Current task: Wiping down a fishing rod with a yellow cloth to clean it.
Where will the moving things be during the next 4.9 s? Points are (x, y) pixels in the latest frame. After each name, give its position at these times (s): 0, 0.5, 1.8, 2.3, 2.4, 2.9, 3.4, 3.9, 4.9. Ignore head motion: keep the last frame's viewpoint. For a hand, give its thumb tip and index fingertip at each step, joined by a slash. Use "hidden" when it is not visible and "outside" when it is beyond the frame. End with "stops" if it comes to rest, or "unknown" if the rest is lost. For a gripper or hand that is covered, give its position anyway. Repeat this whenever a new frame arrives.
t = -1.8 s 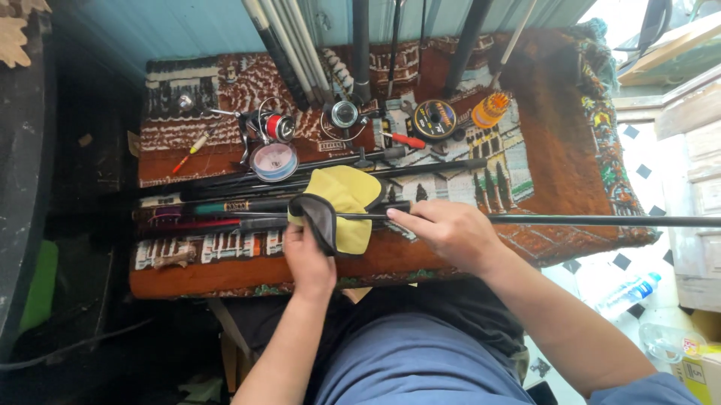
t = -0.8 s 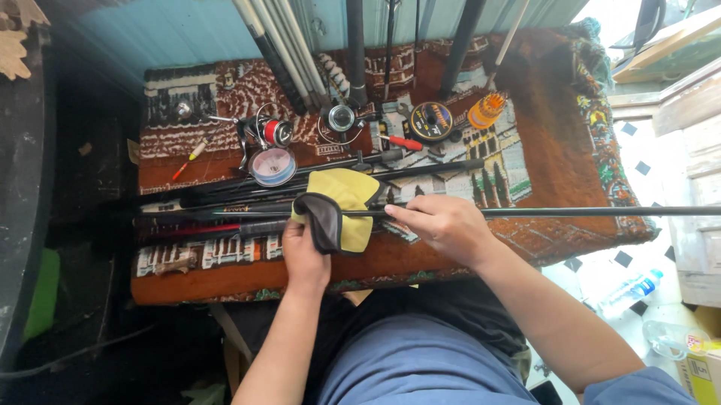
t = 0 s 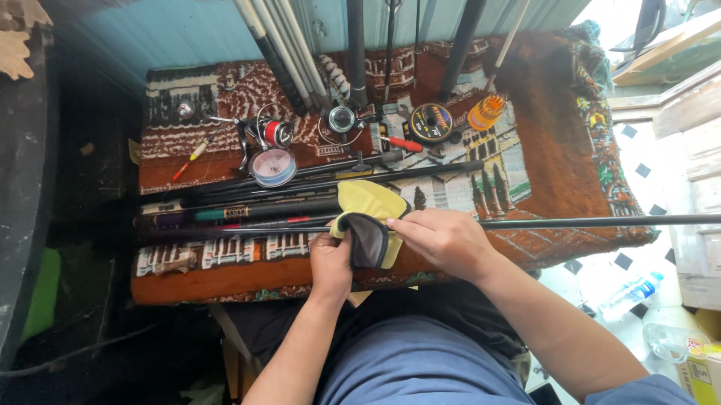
yellow and grey cloth: (370, 222) (378, 226) (381, 228) (381, 228) (383, 228) (380, 228) (380, 228) (375, 228) (370, 229)
left hand: (356, 227)/(357, 222) (379, 236)/(377, 228) (383, 241)/(378, 231) (384, 244)/(379, 232) (384, 241)/(380, 233) (376, 235)/(376, 236) (374, 238)/(372, 234) (371, 229)/(370, 232) (355, 226)/(354, 219)
right hand: (401, 232)/(393, 223) (400, 240)/(394, 235) (405, 242)/(394, 233) (405, 242)/(396, 232) (405, 243)/(395, 237) (399, 244)/(393, 240) (408, 240)/(402, 237) (404, 237)/(396, 232) (400, 240)/(394, 236)

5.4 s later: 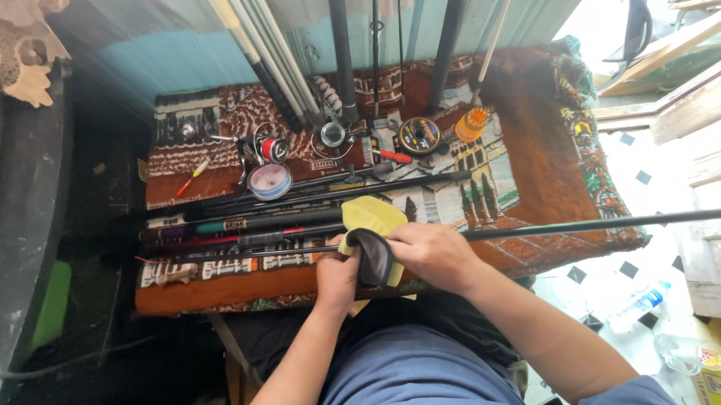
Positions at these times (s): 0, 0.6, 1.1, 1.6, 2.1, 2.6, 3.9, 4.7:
yellow and grey cloth: (371, 237) (358, 231) (352, 234) (348, 230) (359, 234) (369, 239) (373, 239) (375, 239)
left hand: (362, 246)/(360, 238) (335, 232)/(334, 226) (339, 237)/(335, 229) (333, 230)/(330, 225) (345, 234)/(344, 228) (366, 240)/(362, 233) (374, 242)/(369, 236) (377, 243)/(374, 236)
right hand: (391, 250)/(387, 246) (406, 238)/(397, 235) (402, 241)/(391, 235) (392, 233)/(382, 227) (385, 240)/(382, 236) (388, 248)/(388, 245) stops

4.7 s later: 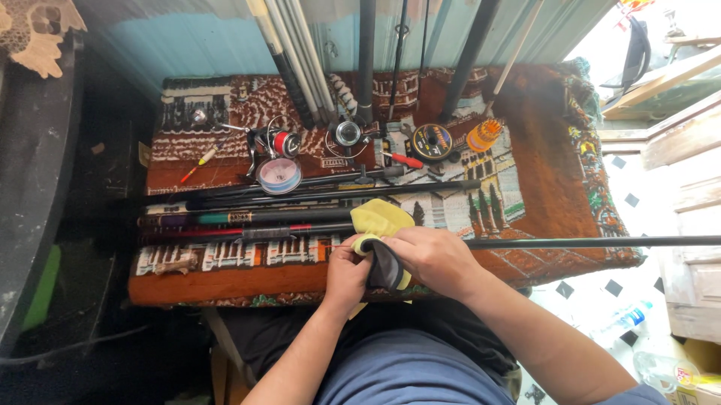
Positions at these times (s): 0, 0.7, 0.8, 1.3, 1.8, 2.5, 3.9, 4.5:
long black fishing rod: (480, 244) (482, 237) (482, 238) (490, 227) (475, 231) (485, 236) (477, 244) (489, 236)
yellow and grey cloth: (381, 241) (382, 239) (381, 240) (374, 239) (381, 240) (370, 237) (371, 233) (351, 227)
left hand: (382, 245)/(379, 238) (382, 242)/(378, 237) (381, 243)/(376, 237) (374, 241)/(369, 233) (384, 246)/(379, 237) (359, 233)/(355, 225) (364, 232)/(363, 227) (334, 221)/(333, 214)
right hand: (394, 249)/(392, 248) (395, 243)/(392, 245) (394, 245)/(397, 248) (406, 237)/(399, 236) (393, 241)/(387, 241) (404, 241)/(386, 235) (392, 241)/(388, 237) (402, 235)/(386, 227)

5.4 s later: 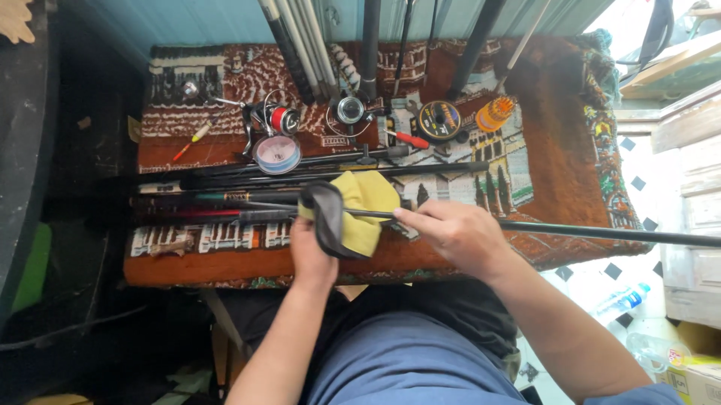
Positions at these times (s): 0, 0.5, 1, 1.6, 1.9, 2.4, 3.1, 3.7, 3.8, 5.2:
long black fishing rod: (505, 225) (501, 232) (492, 235) (496, 237) (495, 240) (502, 237) (504, 237) (507, 238) (499, 241) (497, 238)
yellow and grey cloth: (348, 213) (371, 219) (382, 222) (385, 225) (384, 226) (378, 221) (383, 223) (375, 221) (383, 227) (376, 227)
left hand: (333, 207)/(330, 197) (354, 219)/(356, 217) (377, 225)/(375, 217) (379, 223)/(379, 223) (379, 227)/(380, 228) (363, 221)/(363, 218) (371, 227)/(369, 219) (358, 223)/(357, 220) (370, 231)/(369, 230) (375, 227)/(369, 226)
right hand: (415, 223)/(400, 213) (415, 230)/(401, 223) (402, 238)/(401, 233) (407, 236)/(409, 240) (406, 240)/(410, 242) (413, 234)/(405, 225) (414, 238)/(404, 230) (419, 233)/(408, 224) (410, 240)/(403, 234) (408, 241)/(401, 236)

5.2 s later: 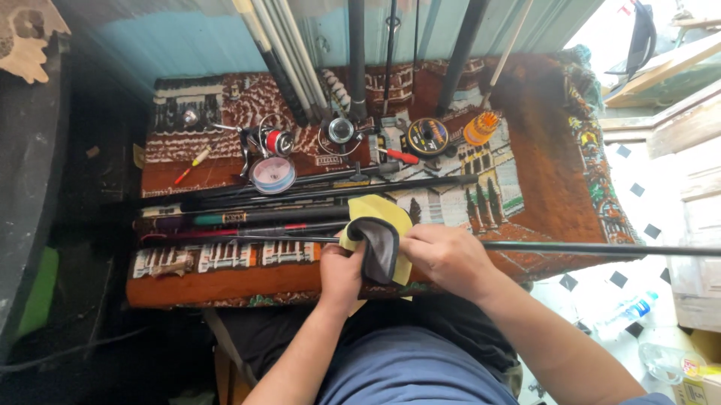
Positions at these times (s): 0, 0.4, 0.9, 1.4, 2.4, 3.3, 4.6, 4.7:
left hand: (373, 238)/(368, 237) (369, 240)/(370, 241) (369, 242)/(365, 239) (364, 243)/(363, 238) (376, 241)/(374, 233) (375, 245)/(375, 246) (366, 237)/(364, 229) (355, 232)/(353, 224)
right hand: (405, 250)/(398, 245) (407, 247)/(403, 244) (405, 249)/(400, 244) (406, 248)/(399, 243) (403, 249)/(403, 245) (389, 250)/(385, 242) (401, 249)/(395, 244) (410, 242)/(394, 233)

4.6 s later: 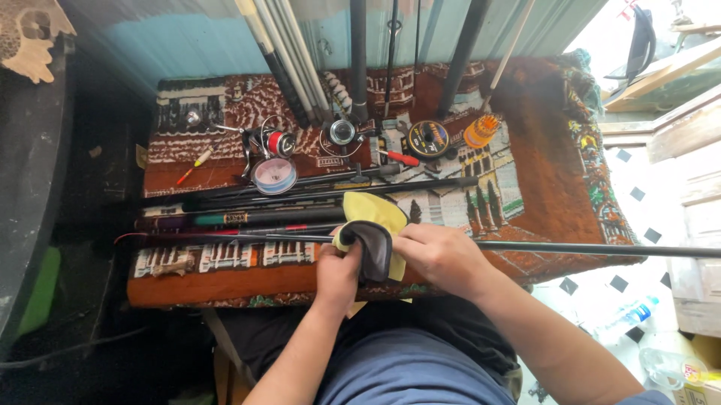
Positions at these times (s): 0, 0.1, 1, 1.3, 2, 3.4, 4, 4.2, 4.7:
long black fishing rod: (487, 245) (494, 241) (490, 240) (497, 239) (497, 247) (496, 250) (494, 255) (505, 246) (507, 248)
yellow and grey cloth: (370, 234) (365, 230) (368, 232) (344, 227) (363, 234) (383, 240) (383, 244) (377, 238) (376, 239)
left hand: (365, 238)/(363, 229) (353, 233)/(352, 225) (358, 236)/(359, 234) (330, 221)/(329, 214) (349, 235)/(347, 227) (387, 250)/(384, 241) (383, 249)/(384, 248) (369, 248)/(368, 240) (362, 248)/(362, 244)
right hand: (399, 248)/(393, 244) (408, 241)/(392, 233) (404, 242)/(392, 233) (413, 239)/(401, 232) (410, 247)/(397, 242) (411, 255)/(408, 248) (409, 258)/(409, 256) (418, 253)/(405, 246) (422, 251)/(408, 241)

